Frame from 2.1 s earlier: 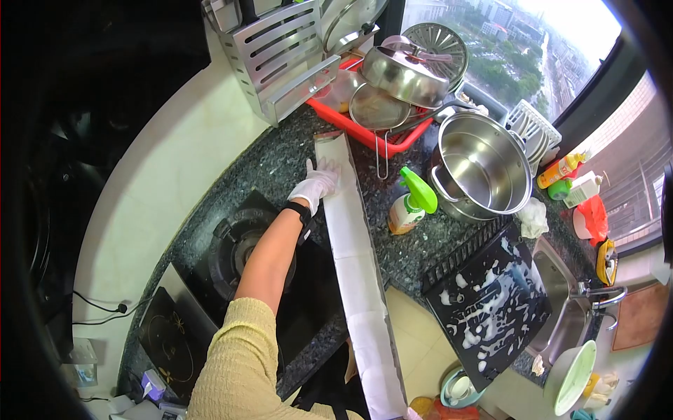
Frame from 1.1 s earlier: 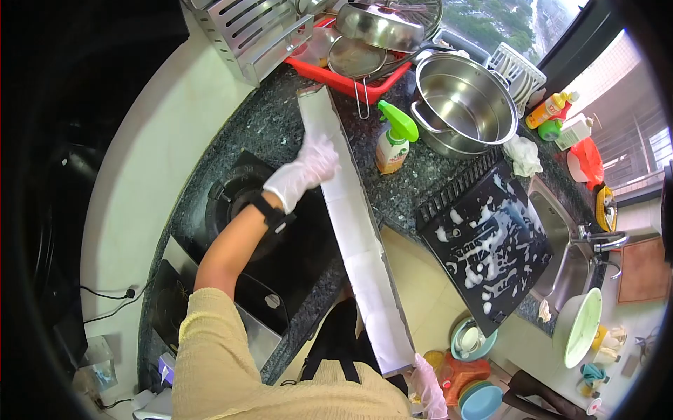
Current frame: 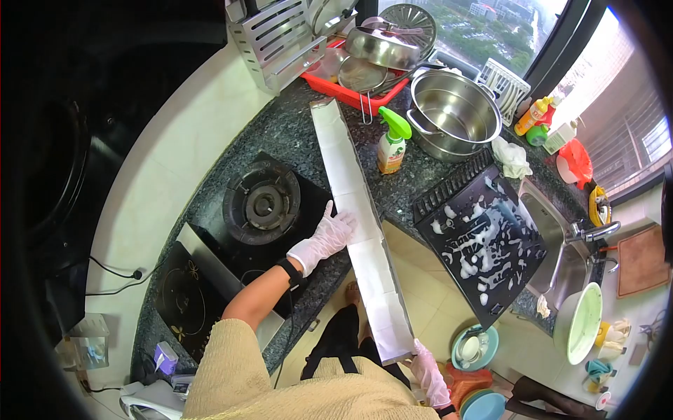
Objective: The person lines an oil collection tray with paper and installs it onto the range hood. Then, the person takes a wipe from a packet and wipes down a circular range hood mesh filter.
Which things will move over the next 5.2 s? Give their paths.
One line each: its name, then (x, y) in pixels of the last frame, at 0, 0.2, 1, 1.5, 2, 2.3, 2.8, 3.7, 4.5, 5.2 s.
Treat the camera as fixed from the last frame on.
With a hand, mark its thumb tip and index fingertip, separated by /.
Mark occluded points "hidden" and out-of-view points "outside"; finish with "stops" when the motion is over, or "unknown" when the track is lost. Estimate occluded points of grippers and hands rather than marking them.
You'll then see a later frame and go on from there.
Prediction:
long paper-lined oil collection tray: (363, 231) (363, 231) (364, 232) (362, 233) (362, 233) (361, 231) (359, 228) (384, 257) (390, 254) (380, 234)
left hand: (349, 235)/(354, 220) (348, 233)/(353, 219) (359, 247)/(367, 228) (365, 262)/(365, 237) (362, 261)/(365, 235) (369, 247)/(367, 222) (340, 192)/(336, 195) (353, 280)/(352, 276) (391, 288)/(356, 275) (399, 304)/(383, 295)
right hand: (414, 340)/(406, 339) (414, 340)/(406, 339) (413, 341)/(404, 340) (412, 343)/(404, 341) (411, 342)/(403, 341) (409, 344)/(403, 340) (406, 349)/(400, 343) (423, 356)/(419, 348) (429, 348)/(423, 341) (433, 335)/(426, 335)

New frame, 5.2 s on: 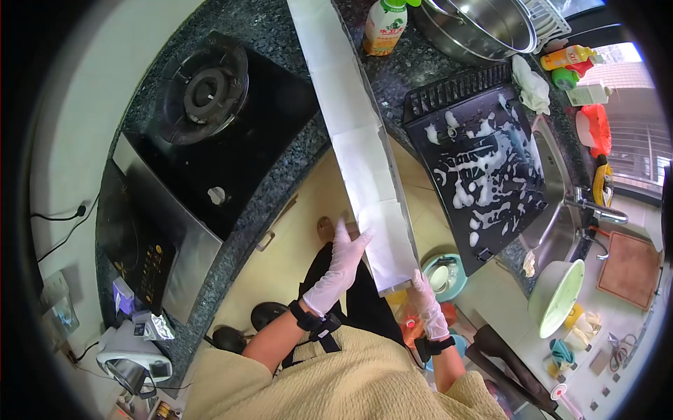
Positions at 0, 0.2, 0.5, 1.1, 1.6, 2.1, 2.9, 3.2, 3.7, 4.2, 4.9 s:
long paper-lined oil collection tray: (355, 131) (352, 128) (350, 123) (358, 143) (295, 160) (217, 257) (294, 351) (300, 367) (294, 385) (253, 372) (293, 342)
left hand: (371, 230)/(351, 213) (347, 198)/(335, 189) (322, 152)/(332, 156) (330, 117)/(337, 116) (264, 152)/(275, 138) (196, 269)/(214, 253) (267, 369)/(270, 342) (271, 375)/(272, 343) (276, 402)/(257, 353) outside outside
right hand: (409, 275)/(400, 271) (403, 277)/(400, 271) (397, 283)/(397, 272) (410, 308)/(410, 290) (389, 340)/(384, 318) (394, 358)/(383, 326) (368, 359)/(292, 285) (390, 391)/(280, 331) (383, 389)/(284, 340) (393, 368)/(244, 296) unknown

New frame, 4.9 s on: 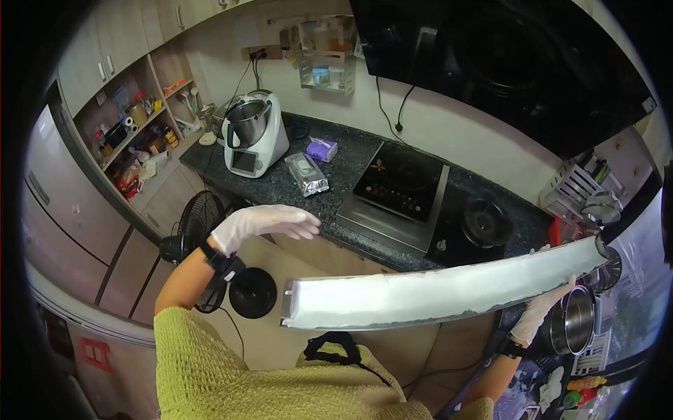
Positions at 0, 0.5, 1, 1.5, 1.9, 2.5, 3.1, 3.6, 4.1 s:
long paper-lined oil collection tray: (457, 292) (457, 219) (439, 140) (457, 127) (467, 120) (473, 114) (473, 110) (470, 110) (457, 103)
left hand: (304, 216)/(316, 224) (336, 243)/(357, 229) (361, 112)/(378, 108) (380, 98)/(396, 97) (388, 90)/(399, 89) (392, 87)/(400, 87) (399, 85)/(404, 82) stops
right hand: (573, 273)/(560, 248) (562, 244)/(551, 222) (531, 193)/(524, 177) (527, 166)/(514, 150) (521, 144)/(507, 138) (523, 133)/(509, 130) (528, 136)/(516, 129) stops

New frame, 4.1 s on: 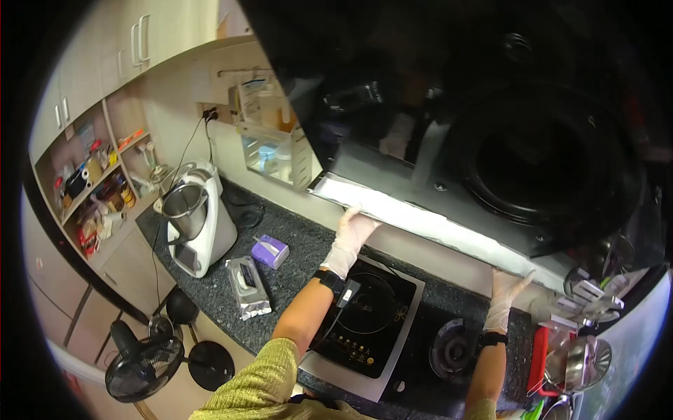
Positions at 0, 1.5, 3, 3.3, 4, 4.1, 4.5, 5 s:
long paper-lined oil collection tray: (444, 231) (445, 223) (451, 224) (450, 226) (449, 216) stops
left hand: (358, 205)/(371, 193) (343, 185)/(368, 177) (360, 177)/(378, 180) (360, 180)/(382, 183) (377, 196)/(387, 205) (386, 202)/(394, 210) (380, 225)/(393, 231) (358, 234)/(371, 238)
right hand: (536, 271)/(522, 252) (535, 260)/(514, 240) (528, 261)/(518, 256) (527, 261)/(518, 257) (489, 268)/(488, 260) (475, 261)/(478, 247) (442, 241)/(451, 223) (429, 361)/(430, 338)

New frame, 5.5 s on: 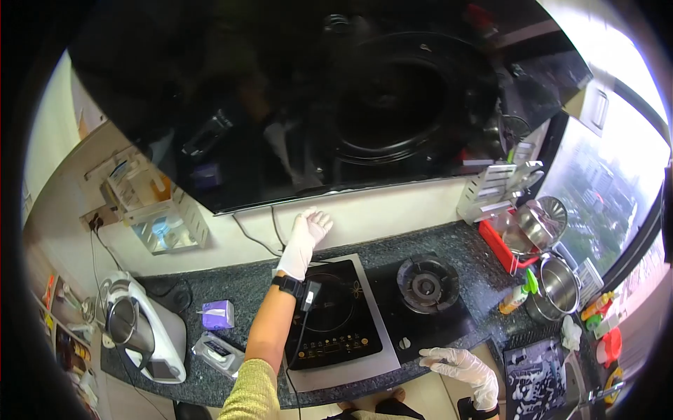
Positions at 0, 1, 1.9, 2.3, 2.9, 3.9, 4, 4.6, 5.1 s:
left hand: (313, 208)/(318, 207) (423, 251)/(424, 250) (497, 387)/(492, 381) (474, 383)/(470, 377) (499, 372)/(496, 369) (507, 359)/(505, 360) (512, 357)/(509, 358) (528, 334)/(522, 329) (524, 333)/(521, 336)
right hand: (434, 369)/(426, 352) (500, 403)/(485, 391) (546, 419)/(518, 407) (508, 408)/(505, 399) (502, 400)/(499, 392) (526, 402)/(523, 400) (542, 406)/(538, 405) outside outside

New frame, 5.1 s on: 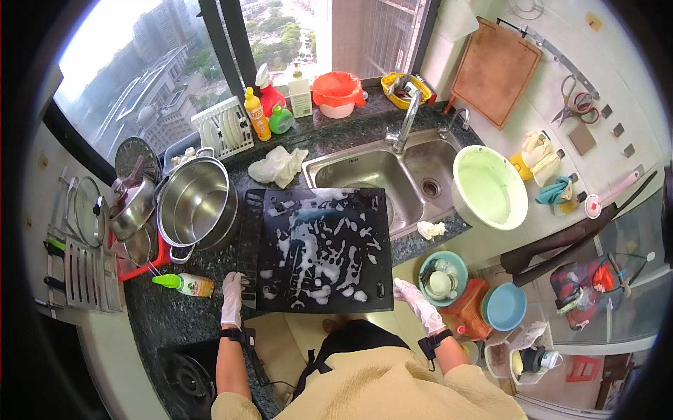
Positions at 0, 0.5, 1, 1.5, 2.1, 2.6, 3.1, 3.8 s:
black soapy range hood panel: (316, 250) (317, 251) (317, 254) (321, 264) (314, 272) (306, 273) (301, 286) (312, 269)
circular metal mesh filter: (385, 208) (385, 208) (385, 208) (385, 208) (385, 208) (385, 208) (385, 208) (360, 205)
left hand: (238, 273)/(242, 276) (240, 284)/(243, 281) (242, 288)/(244, 287) (258, 314)/(260, 312) (257, 325)/(257, 322) (252, 328)/(253, 324) (249, 330)/(243, 330) (276, 252)/(293, 228)
right hand: (397, 281)/(392, 285) (390, 281)/(395, 278) (393, 275)/(394, 275) (397, 267)/(407, 266) (390, 258)/(402, 260) (385, 260)/(394, 258) (379, 186)/(378, 188) (363, 207)/(361, 207)

